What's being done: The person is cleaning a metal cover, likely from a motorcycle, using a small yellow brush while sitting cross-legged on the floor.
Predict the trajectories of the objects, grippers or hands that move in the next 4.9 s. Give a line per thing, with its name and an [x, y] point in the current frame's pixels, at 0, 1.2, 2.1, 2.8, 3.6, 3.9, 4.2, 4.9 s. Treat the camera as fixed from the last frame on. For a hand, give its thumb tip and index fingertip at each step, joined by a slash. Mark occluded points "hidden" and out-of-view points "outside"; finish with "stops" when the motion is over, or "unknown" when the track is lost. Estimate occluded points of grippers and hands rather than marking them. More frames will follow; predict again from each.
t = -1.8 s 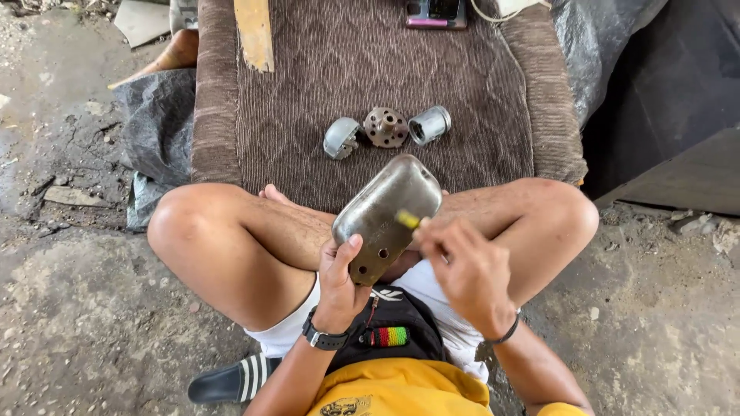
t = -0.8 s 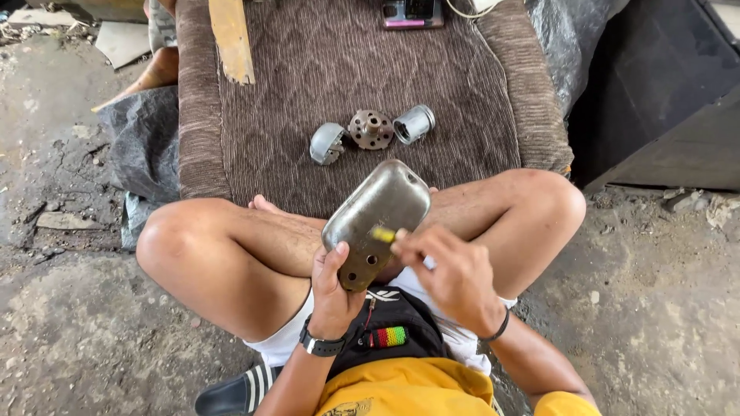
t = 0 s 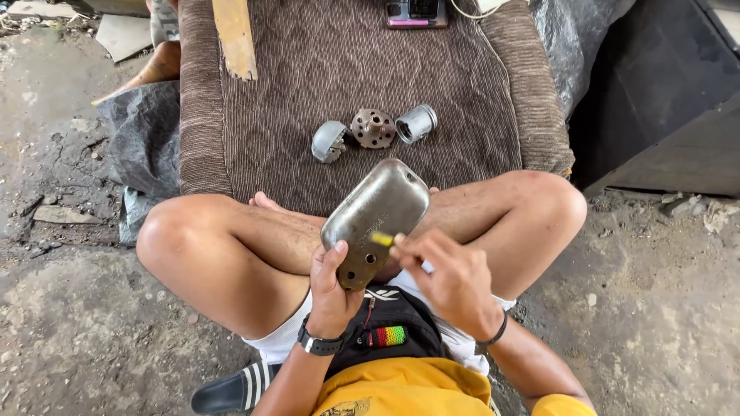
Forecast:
silver metal cover with holes: [375, 218] [372, 217] [374, 220] [375, 219] [387, 207] [384, 209] [384, 211] [390, 215]
small yellow brush: [416, 252] [426, 240] [424, 243] [408, 267] [461, 217] [459, 222] [453, 226] [466, 220]
right hand: [399, 251]/[403, 255] [404, 243]/[412, 249] [404, 243]/[410, 248] [395, 258]/[402, 266] [428, 224]/[425, 237] [425, 217]/[420, 226] [419, 231]/[414, 242] [418, 232]/[421, 239]

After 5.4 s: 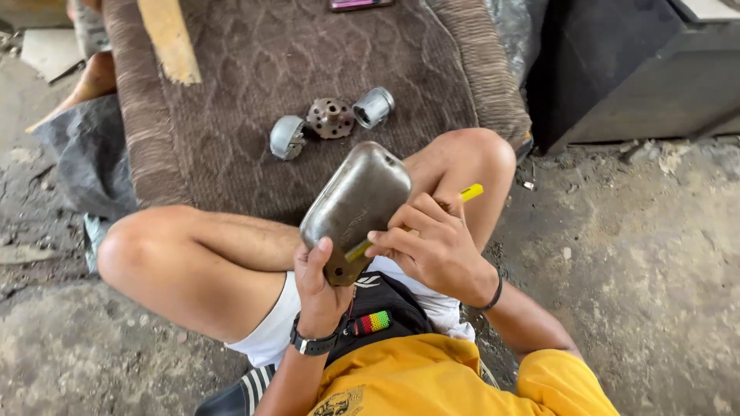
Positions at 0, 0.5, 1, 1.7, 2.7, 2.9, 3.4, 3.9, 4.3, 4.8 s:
small yellow brush: [414, 222] [434, 200] [427, 202] [428, 207] [405, 234] [429, 210] [415, 229] [400, 253] [419, 226] [415, 232]
right hand: [384, 230]/[375, 242] [386, 212]/[393, 222] [380, 224]/[382, 230] [378, 217]/[383, 222] [363, 237]/[369, 246] [379, 214]/[387, 224] [371, 230]/[379, 239] [365, 241]/[370, 246] [379, 221]/[383, 224] [371, 229]/[378, 235]

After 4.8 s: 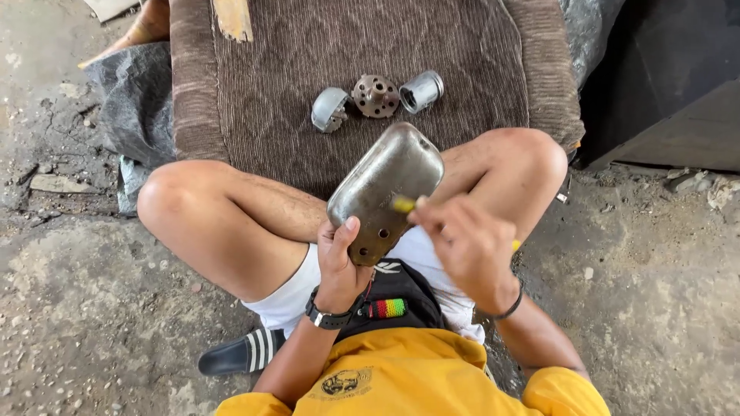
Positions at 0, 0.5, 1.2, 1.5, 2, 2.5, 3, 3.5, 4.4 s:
silver metal cover with holes: [385, 187] [384, 185] [384, 184] [382, 186] [381, 184] [382, 183] [384, 188] [392, 200] [393, 161]
small yellow brush: [456, 223] [440, 231] [462, 209] [464, 213] [457, 215] [442, 227] [447, 221] [462, 207] [445, 156]
left hand: [351, 218]/[364, 215] [352, 216]/[360, 211] [350, 217]/[361, 213] [348, 217]/[360, 211] [347, 218]/[359, 214] [348, 216]/[360, 216] [348, 213]/[366, 215] [356, 212]/[365, 218] [336, 195]/[372, 170]
right hand: [411, 213]/[416, 221] [406, 214]/[411, 218] [422, 193]/[425, 207] [423, 198]/[427, 210] [417, 202]/[422, 213] [408, 206]/[413, 218] [415, 199]/[416, 213] [416, 203]/[425, 184] [433, 150]/[437, 162]

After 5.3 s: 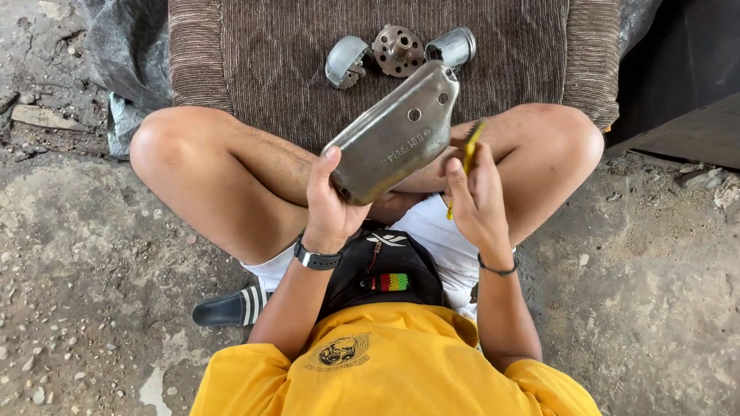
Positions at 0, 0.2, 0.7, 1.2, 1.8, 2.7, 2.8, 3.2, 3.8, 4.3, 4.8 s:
small yellow brush: [466, 164] [459, 194] [455, 177] [425, 192] [450, 180] [425, 193] [419, 195] [418, 201] [435, 184] [433, 185] [443, 174]
left hand: [334, 150]/[356, 132] [336, 152]/[356, 133] [348, 160]/[367, 144] [354, 165]/[372, 161] [337, 160]/[369, 155] [323, 158]/[360, 150] [325, 157]/[360, 149] [323, 155]/[357, 146] [325, 157]/[358, 147] stops
right hand: [453, 157]/[444, 169] [446, 177]/[436, 164] [438, 178]/[439, 158] [420, 194]/[426, 194] [433, 187]/[433, 199] [425, 192]/[430, 197] [417, 196]/[422, 197] [417, 208]/[415, 205] [441, 197]/[427, 172] stops

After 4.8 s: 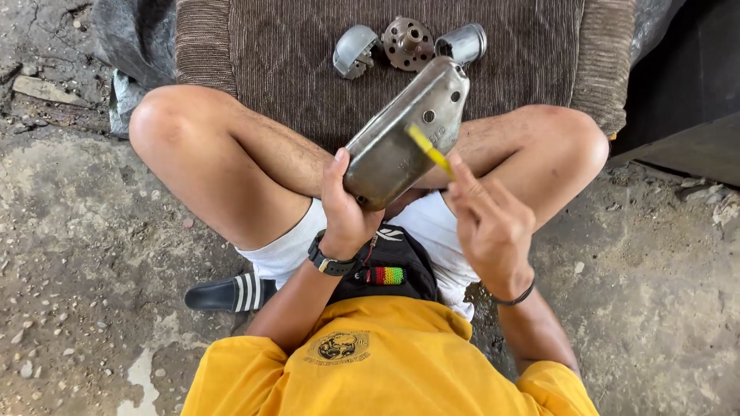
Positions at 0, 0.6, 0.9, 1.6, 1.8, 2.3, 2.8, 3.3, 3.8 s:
silver metal cover with holes: [405, 135] [403, 136] [402, 135] [396, 140] [398, 136] [399, 141] [397, 136] [440, 143] [472, 160]
small yellow brush: [453, 171] [429, 189] [412, 203] [442, 187] [435, 187] [440, 187] [448, 183] [487, 186] [516, 206]
left hand: [339, 151]/[370, 146] [337, 154]/[371, 144] [335, 155]/[368, 144] [331, 156]/[362, 144] [334, 154]/[368, 142] [330, 157]/[359, 150] [327, 142]/[352, 137] [378, 133]/[399, 141] [408, 145]/[425, 158]
right hand: [449, 194]/[435, 171] [443, 200]/[429, 176] [434, 211]/[416, 194] [445, 203]/[429, 180] [439, 208]/[423, 189] [444, 209]/[427, 190] [462, 206]/[442, 174] [500, 215]/[476, 182] [529, 238]/[515, 200]

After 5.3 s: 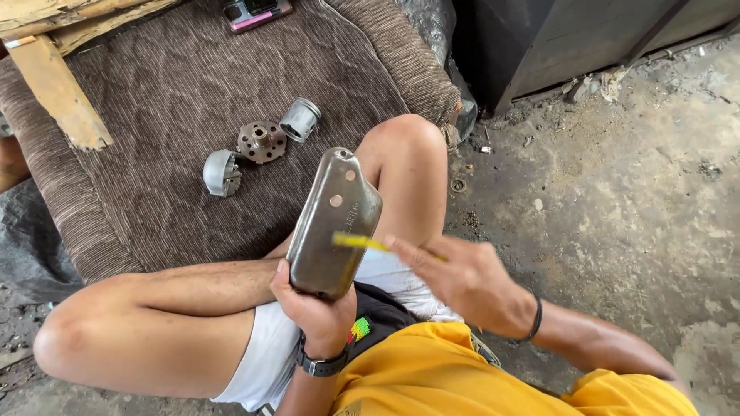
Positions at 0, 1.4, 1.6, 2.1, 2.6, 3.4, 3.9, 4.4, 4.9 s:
silver metal cover with holes: [334, 225] [324, 226] [322, 225] [324, 230] [323, 230] stops
small yellow brush: [392, 247] [386, 256] [390, 245] [386, 262] [379, 271] [374, 269] [374, 263] [372, 257] [378, 245]
left hand: [278, 264]/[307, 236] [273, 268]/[297, 240] [269, 270]/[294, 244] [270, 272]/[296, 246] [268, 272]/[295, 249] [266, 274]/[294, 248] [268, 274]/[295, 247] [265, 277]/[290, 251] [264, 278]/[290, 257]
right hand: [413, 266]/[388, 239] [406, 269]/[384, 246] [407, 270]/[384, 245] [406, 272]/[386, 247] [403, 272]/[381, 252] [398, 278]/[375, 256] [397, 278]/[370, 256] [394, 275]/[368, 255] [397, 265]/[373, 244]

